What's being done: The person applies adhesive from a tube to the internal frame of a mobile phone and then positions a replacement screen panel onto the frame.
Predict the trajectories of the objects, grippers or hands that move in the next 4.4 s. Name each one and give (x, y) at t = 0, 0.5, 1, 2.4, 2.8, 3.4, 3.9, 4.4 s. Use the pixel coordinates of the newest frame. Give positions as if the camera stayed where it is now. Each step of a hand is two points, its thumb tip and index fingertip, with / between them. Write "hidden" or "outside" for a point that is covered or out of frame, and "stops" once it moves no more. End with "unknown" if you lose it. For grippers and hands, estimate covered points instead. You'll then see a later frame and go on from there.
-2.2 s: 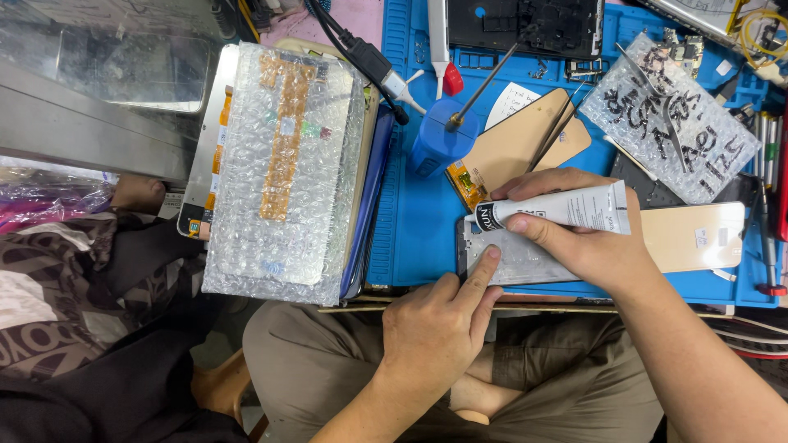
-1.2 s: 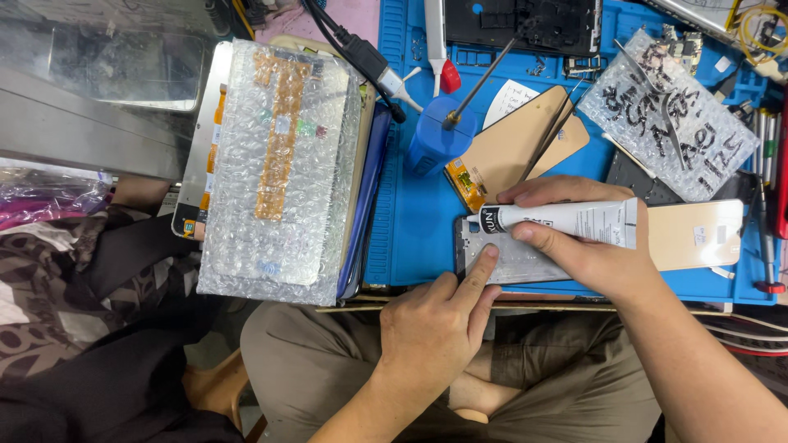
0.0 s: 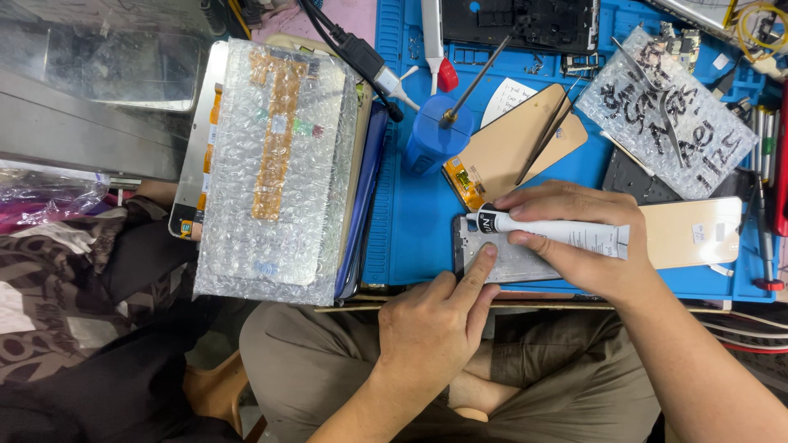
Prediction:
white adhesive tube with black label: (552, 231) (560, 232) (570, 232) (619, 233) (637, 234) (651, 236) (665, 234) (681, 231)
right hand: (513, 237)/(516, 213) (521, 238)/(523, 217) (530, 236)/(533, 215) (578, 235)/(584, 216) (597, 235)/(604, 219) (611, 239)/(616, 218) (623, 238)/(627, 218) (638, 237)/(641, 213)

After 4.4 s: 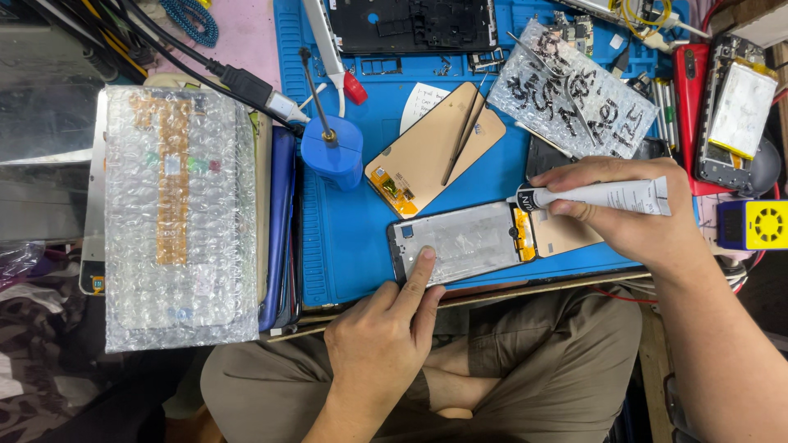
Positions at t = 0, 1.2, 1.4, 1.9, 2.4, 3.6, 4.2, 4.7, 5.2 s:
white adhesive tube with black label: (591, 197) (673, 216) (659, 250) (524, 290) (475, 280) (460, 303) (465, 307) stops
left hand: (440, 290)/(430, 249) (439, 291)/(429, 249) (438, 290)/(430, 249) (392, 304)/(354, 256) (389, 295)/(368, 255) stops
right hand: (555, 209)/(555, 185) (614, 232)/(618, 208) (623, 285)/(615, 256) (502, 293)/(505, 262) (447, 277)/(453, 251) (428, 297)/(435, 277) stops

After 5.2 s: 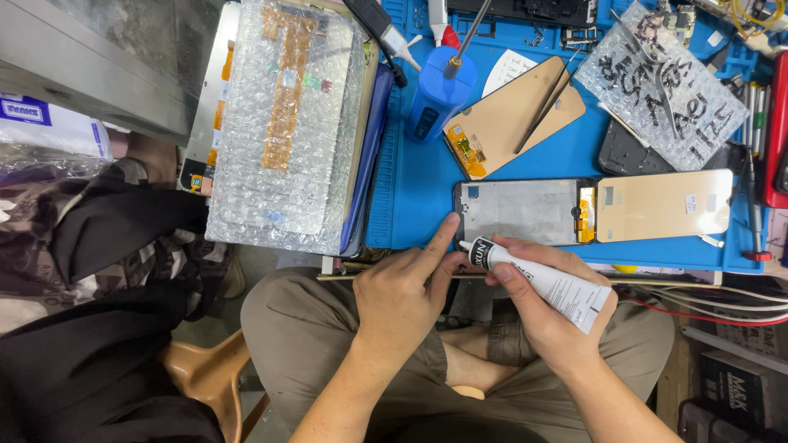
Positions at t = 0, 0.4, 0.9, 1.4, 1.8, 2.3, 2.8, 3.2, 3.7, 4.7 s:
white adhesive tube with black label: (537, 279) (538, 280) (543, 268) (542, 271) (541, 269) (544, 257) (555, 248) (549, 251) (548, 251) (561, 249)
right hand: (502, 269)/(510, 250) (502, 270)/(507, 252) (507, 263)/(514, 242) (505, 267)/(512, 243) (507, 267)/(509, 246) (510, 263)/(508, 243) (518, 249)/(519, 231) (513, 254)/(517, 235) (510, 254)/(511, 238) (523, 258)/(520, 234)

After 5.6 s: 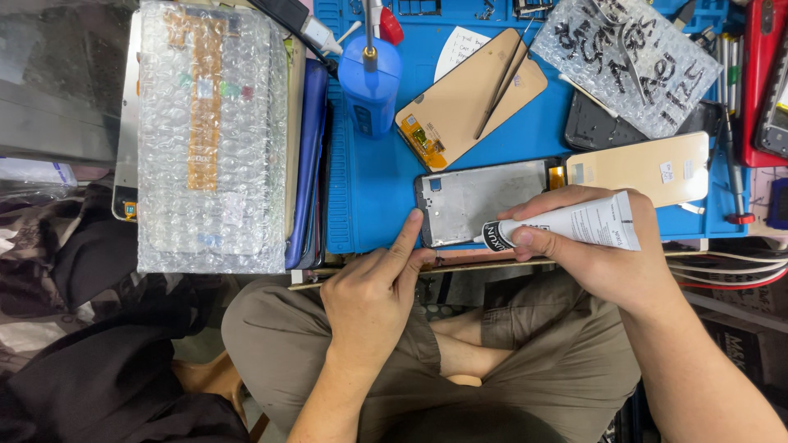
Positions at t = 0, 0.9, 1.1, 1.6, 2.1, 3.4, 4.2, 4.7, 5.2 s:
white adhesive tube with black label: (559, 226) (593, 225) (599, 226) (612, 226) (615, 225) (616, 227) (619, 228) (624, 228) (636, 228)
right hand: (520, 238)/(515, 215) (554, 235)/(550, 213) (559, 234)/(558, 213) (571, 233)/(570, 212) (570, 232)/(569, 208) (573, 238)/(571, 213) (576, 236)/(575, 212) (579, 239)/(578, 215) (591, 237)/(589, 215)

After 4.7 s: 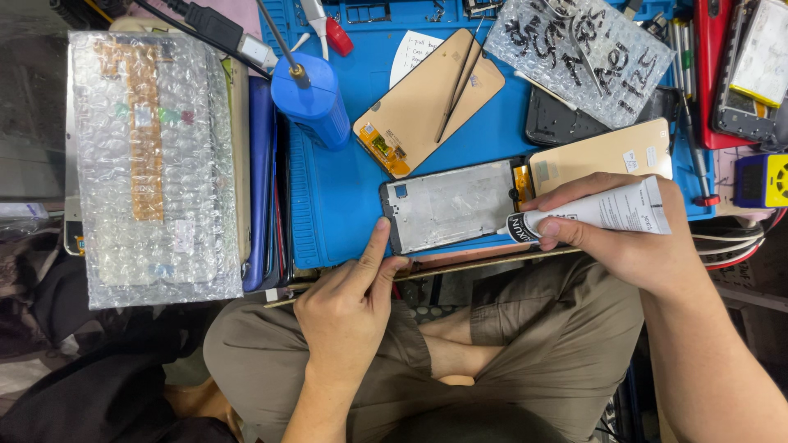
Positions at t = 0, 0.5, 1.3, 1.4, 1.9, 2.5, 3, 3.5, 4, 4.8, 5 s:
white adhesive tube with black label: (585, 215) (596, 214) (605, 213) (605, 213) (610, 214) (606, 216) (606, 215) (607, 215) (614, 213) (630, 214) (632, 212)
right hand: (543, 229)/(540, 205) (555, 226)/(552, 204) (562, 226)/(561, 201) (563, 224)/(562, 201) (568, 224)/(568, 200) (566, 226)/(566, 206) (565, 226)/(564, 206) (567, 226)/(566, 204) (575, 227)/(574, 204) (590, 224)/(591, 203) (591, 223)/(593, 198)

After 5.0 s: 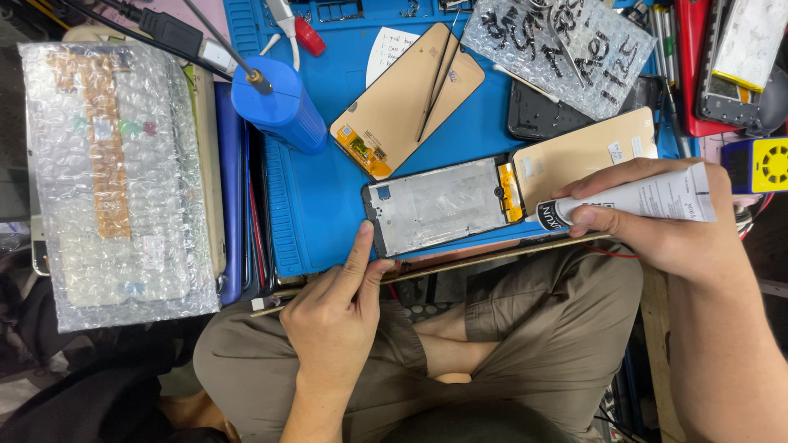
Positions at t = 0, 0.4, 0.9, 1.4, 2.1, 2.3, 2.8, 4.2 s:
white adhesive tube with black label: (622, 203) (618, 205) (635, 201) (629, 261) (615, 274) (618, 274) (614, 270) (579, 281)
left hand: (388, 260)/(366, 222) (387, 260)/(365, 222) (386, 260)/(366, 222) (421, 280)/(413, 258) (489, 272)/(508, 228) (481, 274)/(498, 232) (438, 282)/(460, 240) (419, 289)/(397, 285)
right hand: (580, 216)/(582, 190) (579, 217)/(579, 191) (593, 211)/(595, 185) (629, 268)/(614, 246) (611, 283)/(598, 254) (613, 282)/(600, 253) (610, 278)/(596, 250) (578, 285)/(563, 263)

